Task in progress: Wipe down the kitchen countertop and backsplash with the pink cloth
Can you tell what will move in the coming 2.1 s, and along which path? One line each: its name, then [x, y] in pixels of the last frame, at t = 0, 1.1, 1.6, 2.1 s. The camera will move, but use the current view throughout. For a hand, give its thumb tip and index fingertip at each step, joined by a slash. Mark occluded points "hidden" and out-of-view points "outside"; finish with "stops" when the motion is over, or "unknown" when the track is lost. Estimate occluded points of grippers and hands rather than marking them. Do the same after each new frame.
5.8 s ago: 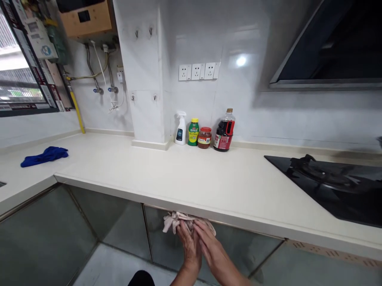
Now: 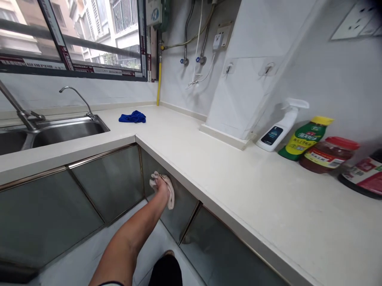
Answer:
pink cloth: hidden [217, 195] [253, 222] hidden

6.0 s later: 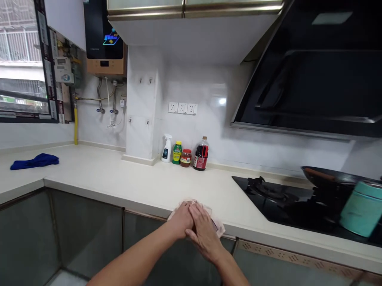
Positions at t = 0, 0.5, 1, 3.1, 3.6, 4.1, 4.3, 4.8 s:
pink cloth: [197, 218] [183, 214] [240, 230] [351, 258] [261, 232] [290, 213] [296, 218] [243, 204]
left hand: [199, 226]/[204, 211] [167, 192]/[171, 191] [168, 193]/[167, 194] [170, 193]/[167, 193] [171, 194]/[169, 194] stops
right hand: [185, 230]/[187, 208] [172, 227]/[176, 200] [236, 239]/[230, 216] [345, 264]/[335, 236] [263, 248]/[248, 220] [292, 204]/[301, 198] [281, 206]/[282, 203] [236, 201]/[233, 195]

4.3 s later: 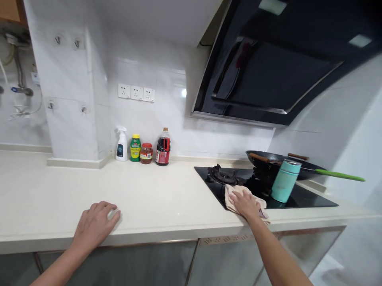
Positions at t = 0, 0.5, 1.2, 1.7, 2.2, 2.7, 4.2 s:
pink cloth: [244, 202] [203, 199] [133, 221] [212, 222] [163, 228] [162, 224] [142, 230]
left hand: [116, 212]/[116, 211] [117, 213]/[116, 212] [113, 207]/[114, 204] [116, 213]/[115, 210] [117, 219]/[115, 213] [111, 223]/[114, 215] [146, 247]/[147, 220]
right hand: [233, 193]/[234, 190] [196, 198]/[193, 191] [112, 240]/[114, 220] [205, 222]/[203, 212] [150, 238]/[154, 219] [160, 247]/[154, 223] [195, 215]/[190, 210]

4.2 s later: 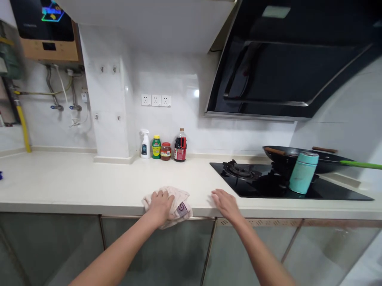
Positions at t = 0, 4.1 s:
pink cloth: [169, 207] [107, 186]
left hand: [174, 219]/[173, 200] [125, 178]/[120, 175]

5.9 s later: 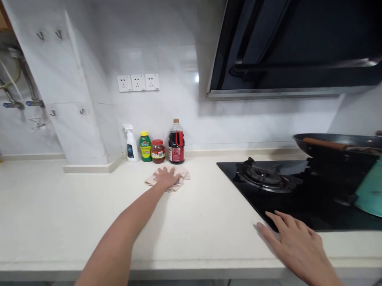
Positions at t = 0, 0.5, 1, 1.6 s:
pink cloth: [168, 178] [222, 200] [239, 256] [165, 186]
left hand: [180, 174]/[174, 168] [243, 204]/[234, 190] outside/[262, 248] [177, 185]/[172, 174]
right hand: [261, 225]/[266, 216] [264, 223]/[265, 214] [272, 221]/[260, 214] [262, 224]/[260, 215]

